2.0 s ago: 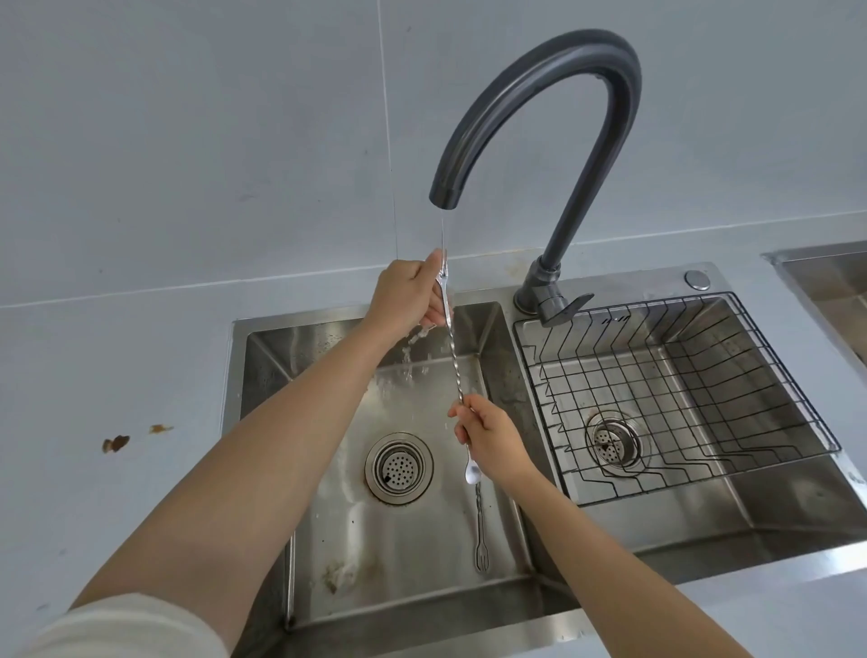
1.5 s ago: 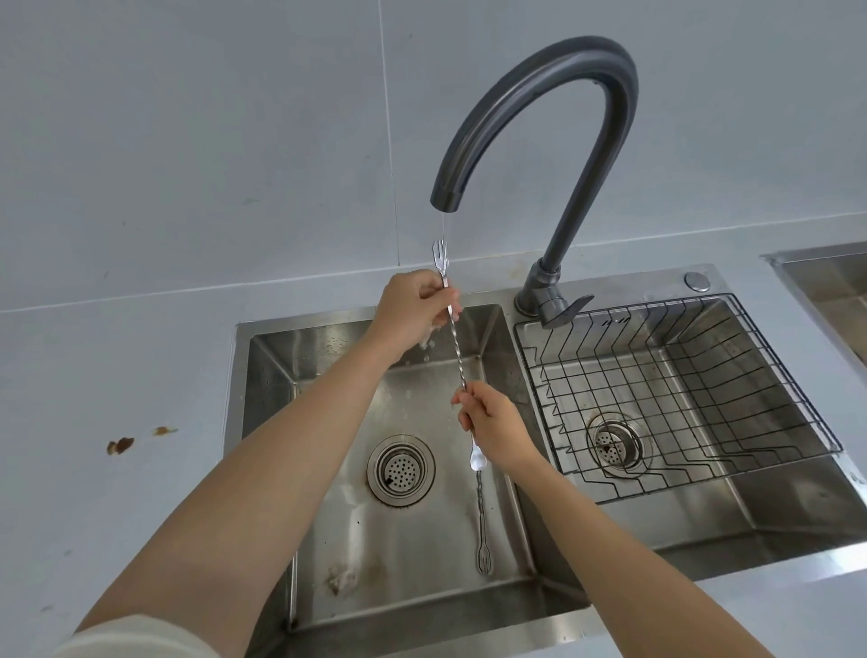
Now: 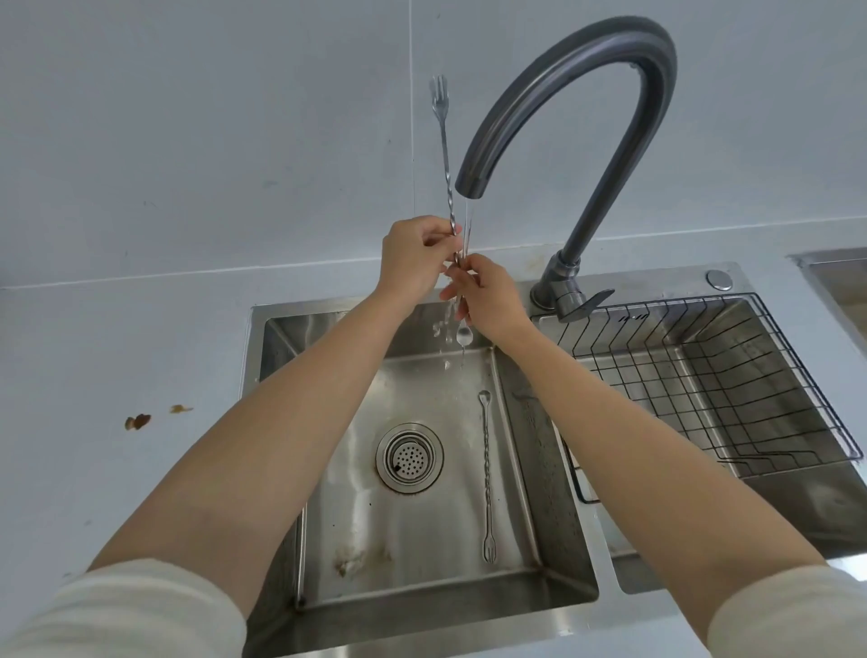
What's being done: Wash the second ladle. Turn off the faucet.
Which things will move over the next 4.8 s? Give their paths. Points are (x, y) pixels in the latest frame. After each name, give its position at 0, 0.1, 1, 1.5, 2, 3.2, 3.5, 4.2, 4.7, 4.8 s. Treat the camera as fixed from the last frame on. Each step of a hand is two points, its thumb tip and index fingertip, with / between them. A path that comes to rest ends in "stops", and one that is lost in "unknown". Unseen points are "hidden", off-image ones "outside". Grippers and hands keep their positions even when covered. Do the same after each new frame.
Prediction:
long twisted steel ladle with fork end: (452, 217) (452, 217) (456, 319) (451, 371) (450, 447) (455, 476) stops
left hand: (452, 240)/(457, 232) (451, 239)/(458, 229) (456, 333)/(455, 320) (452, 374)/(451, 373) (450, 447)/(452, 458) (446, 414)/(435, 389) (455, 267)/(438, 210) (520, 112)/(528, 89) (522, 113)/(538, 69) (522, 113)/(534, 76)
right hand: (452, 264)/(445, 277) (453, 265)/(452, 276) (456, 358)/(452, 366) (449, 405)/(451, 404) (451, 471)/(450, 478) (459, 431)/(483, 410) (540, 339)/(570, 328) (621, 260)/(585, 284) (606, 236)/(577, 258) (608, 243)/(575, 267)

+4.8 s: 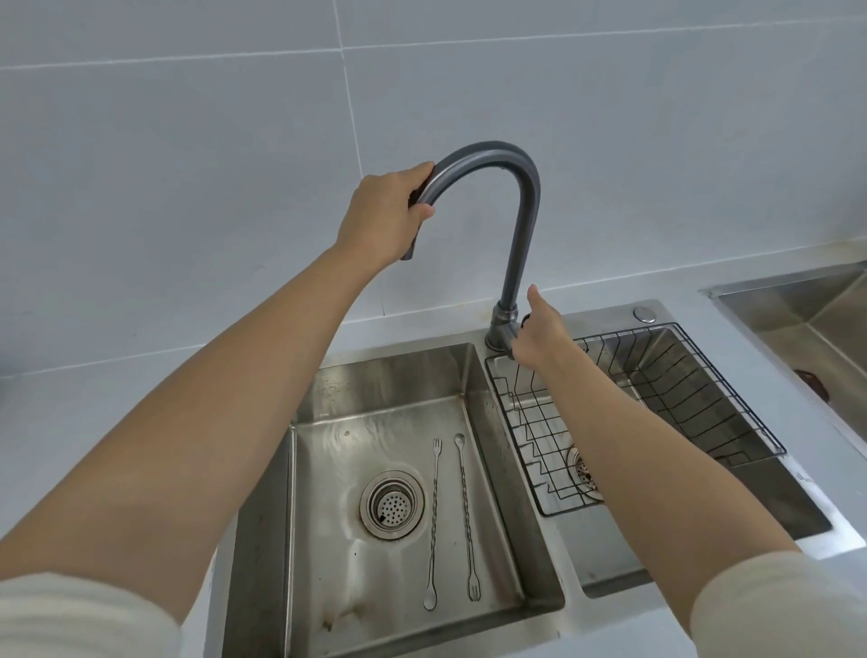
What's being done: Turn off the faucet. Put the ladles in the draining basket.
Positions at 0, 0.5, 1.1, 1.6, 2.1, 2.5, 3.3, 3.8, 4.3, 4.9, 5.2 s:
long twisted steel ladle with fork end: (466, 516) (466, 516) (466, 516) (465, 510) (460, 497) (444, 455) (614, 406) (648, 430) (619, 452) stops
left hand: (428, 203)/(435, 180) (412, 304)/(402, 280) (448, 519)/(448, 523) (456, 522)/(460, 527) (452, 516)/(456, 521) (434, 479)/(438, 483) (576, 411)/(581, 417) (617, 435)/(619, 434) (587, 449)/(593, 454) (563, 422)/(556, 421) (442, 478)/(438, 484)
right hand: (525, 288)/(509, 310) (481, 363)/(487, 352) (467, 483)/(460, 487) (473, 497)/(472, 498) (454, 496)/(461, 500) (439, 461)/(445, 467) (609, 411)/(615, 410) (649, 436)/(656, 431) (630, 450)/(636, 441) (601, 383)/(599, 386) (482, 406)/(477, 402)

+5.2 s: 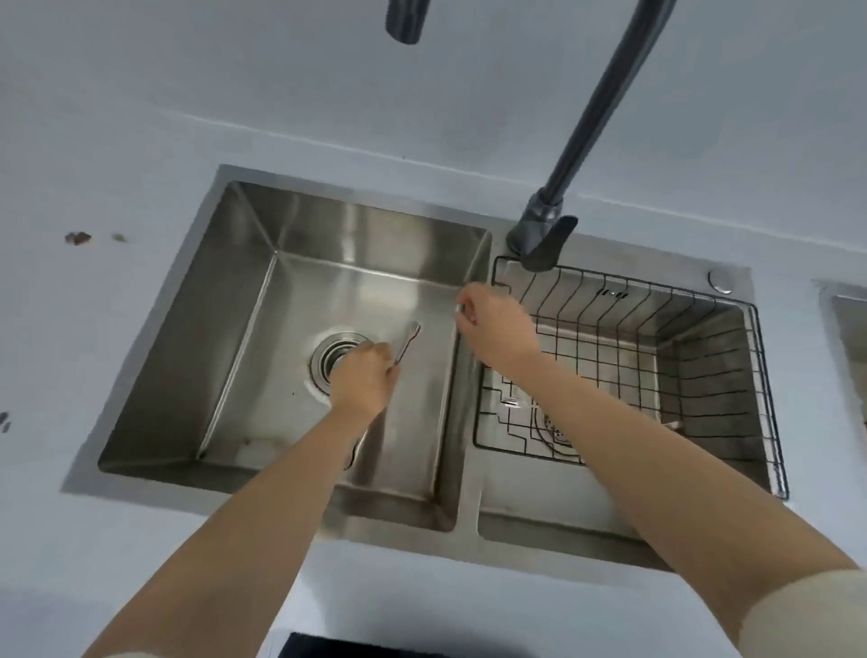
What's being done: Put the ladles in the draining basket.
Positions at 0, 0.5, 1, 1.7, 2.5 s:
long twisted steel ladle with fork end: (382, 393) (383, 385) (387, 393) (373, 345) (640, 343)
left hand: (390, 364)/(385, 367) (364, 406)/(362, 402) (366, 410)/(366, 410) (345, 353)/(348, 353) (596, 331)/(603, 333)
right hand: (460, 307)/(459, 300) (405, 360)/(394, 359) (399, 364)/(385, 362) (413, 324)/(389, 316) (696, 361)/(671, 331)

